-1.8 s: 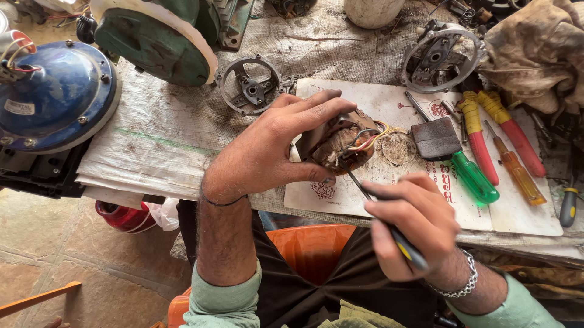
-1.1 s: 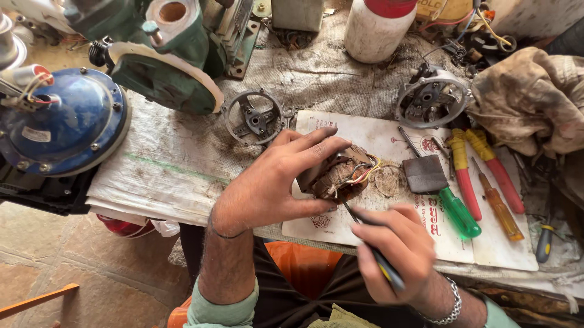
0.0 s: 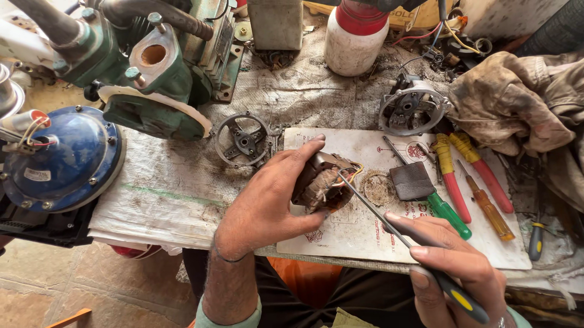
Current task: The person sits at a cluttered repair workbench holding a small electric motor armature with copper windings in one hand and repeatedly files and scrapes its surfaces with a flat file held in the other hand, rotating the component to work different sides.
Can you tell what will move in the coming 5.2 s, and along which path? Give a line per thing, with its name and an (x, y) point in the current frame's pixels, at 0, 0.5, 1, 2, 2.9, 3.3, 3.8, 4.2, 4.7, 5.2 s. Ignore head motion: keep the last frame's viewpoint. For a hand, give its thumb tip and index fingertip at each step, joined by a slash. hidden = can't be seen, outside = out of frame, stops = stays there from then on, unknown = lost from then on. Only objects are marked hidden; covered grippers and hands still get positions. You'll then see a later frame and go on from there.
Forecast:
small motor core with copper windings: (326, 183) (330, 191) (339, 194) (345, 186) (336, 189) (330, 189) (327, 182) (325, 184) (319, 169) (320, 170)
metal file with black and yellow handle: (404, 242) (378, 219) (374, 194) (407, 200) (428, 180) (419, 190) (417, 195) (412, 207) (403, 222) (402, 219)
left hand: (319, 217)/(320, 137) (326, 228)/(337, 151) (338, 232)/(355, 161) (356, 229)/(355, 153) (347, 226)/(340, 144) (335, 234)/(338, 149) (361, 223)/(312, 160) (344, 212)/(315, 153) (343, 189)/(299, 146) (344, 190)/(301, 149)
right hand: (412, 264)/(423, 246) (374, 233)/(382, 219) (382, 214)/(398, 199) (423, 224)/(431, 197) (461, 196)/(465, 179) (444, 206)/(444, 184) (433, 218)/(440, 199) (428, 232)/(424, 210) (420, 244)/(417, 222) (420, 241)/(416, 220)

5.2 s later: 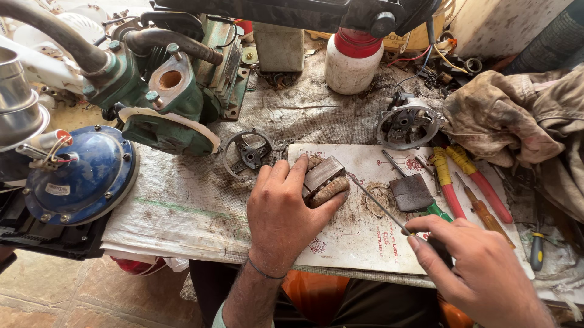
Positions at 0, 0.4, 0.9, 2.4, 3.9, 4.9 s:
small motor core with copper windings: (321, 180) (323, 181) (332, 185) (334, 202) (332, 184) (330, 185)
metal file with black and yellow handle: (400, 226) (400, 229) (377, 208) (387, 231) (388, 215) (366, 196)
left hand: (343, 198)/(303, 161) (344, 199)/(306, 163) (351, 205)/(319, 160) (360, 217)/(324, 172) (355, 204)/(336, 165) (351, 203)/(333, 165)
right hand: (417, 246)/(413, 227) (413, 247)/(409, 228) (385, 237)/(379, 203) (390, 263)/(387, 226) (384, 237)/(378, 203) (373, 218)/(374, 196)

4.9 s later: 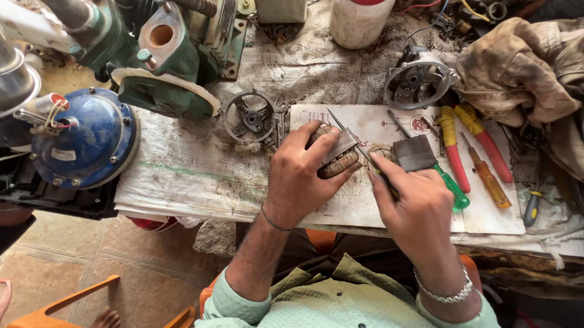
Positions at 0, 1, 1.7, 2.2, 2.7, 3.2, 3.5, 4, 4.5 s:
small motor core with copper windings: (333, 150) (330, 150) (324, 150) (323, 146) (331, 146) (332, 140) stops
metal file with black and yellow handle: (369, 160) (366, 165) (387, 203) (395, 198) (383, 208) (397, 184) (377, 161) (378, 164) (373, 160)
left hand: (354, 167)/(336, 130) (353, 168)/(332, 130) (337, 181)/(304, 129) (331, 170)/(304, 119) (344, 174)/(317, 115) (348, 164)/(329, 104) (350, 165)/(332, 101) (351, 163)/(325, 118) (355, 162)/(328, 120)
right hand: (375, 182)/(377, 161) (375, 184)/(380, 171) (397, 229)/(399, 203) (399, 218)/(404, 192) (390, 230)/(390, 203) (410, 206)/(411, 184) (380, 178)/(382, 153) (381, 184)/(379, 162) (388, 175)/(380, 155)

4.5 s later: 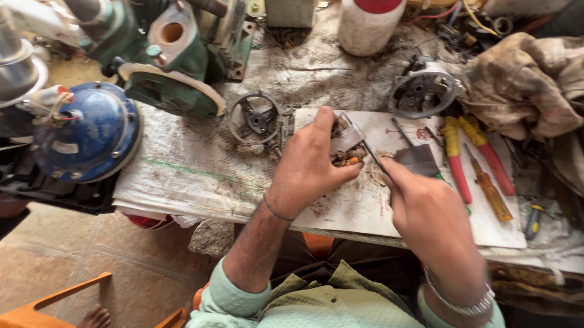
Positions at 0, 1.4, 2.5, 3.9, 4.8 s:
right hand: (394, 181)/(386, 161) (394, 179)/(394, 169) (383, 175)/(385, 159) (380, 175)/(377, 154) (394, 187)/(381, 154)

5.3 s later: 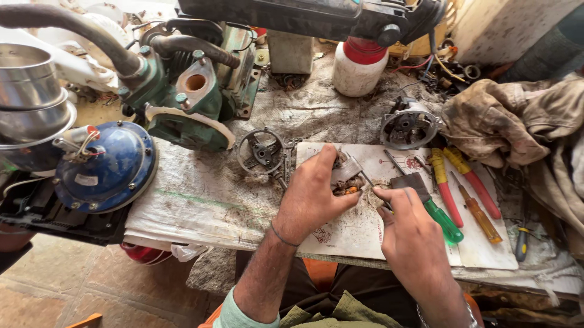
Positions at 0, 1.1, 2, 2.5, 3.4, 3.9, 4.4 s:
small motor core with copper windings: (342, 174) (339, 172) (341, 169) (341, 168) (338, 162) (336, 148) (338, 151)
metal file with black and yellow handle: (378, 191) (376, 189) (373, 182) (382, 190) (372, 178) (365, 166) (370, 167)
left hand: (358, 194)/(337, 159) (358, 189)/(335, 155) (360, 188)/(338, 156) (360, 190)/(339, 153) (351, 184)/(332, 154) (349, 166)/(333, 130) (350, 170)/(334, 133)
right hand: (383, 210)/(378, 187) (385, 203)/(380, 188) (381, 198)/(378, 180) (377, 201)/(376, 181) (376, 196)/(373, 174) (372, 183)/(371, 162) (374, 186)/(372, 164)

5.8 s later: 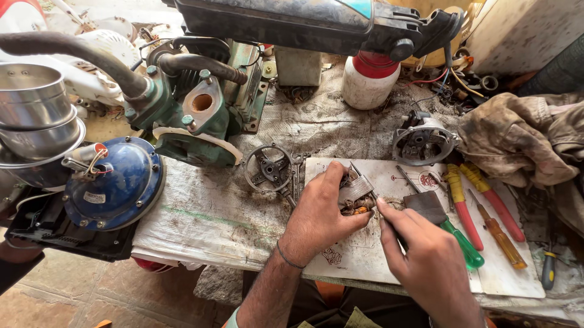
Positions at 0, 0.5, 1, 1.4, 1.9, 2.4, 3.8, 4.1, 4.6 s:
metal file with black and yellow handle: (381, 207) (394, 220) (387, 218) (386, 216) (390, 222) (391, 218) (390, 224) (389, 220) (399, 230)
right hand: (385, 226)/(383, 199) (393, 240)/(387, 209) (389, 236)/(385, 209) (390, 240)/(383, 212) (396, 244)/(390, 216) (398, 242)/(392, 214) (392, 242)/(391, 214) (398, 241)/(393, 212) (397, 242)/(394, 214)

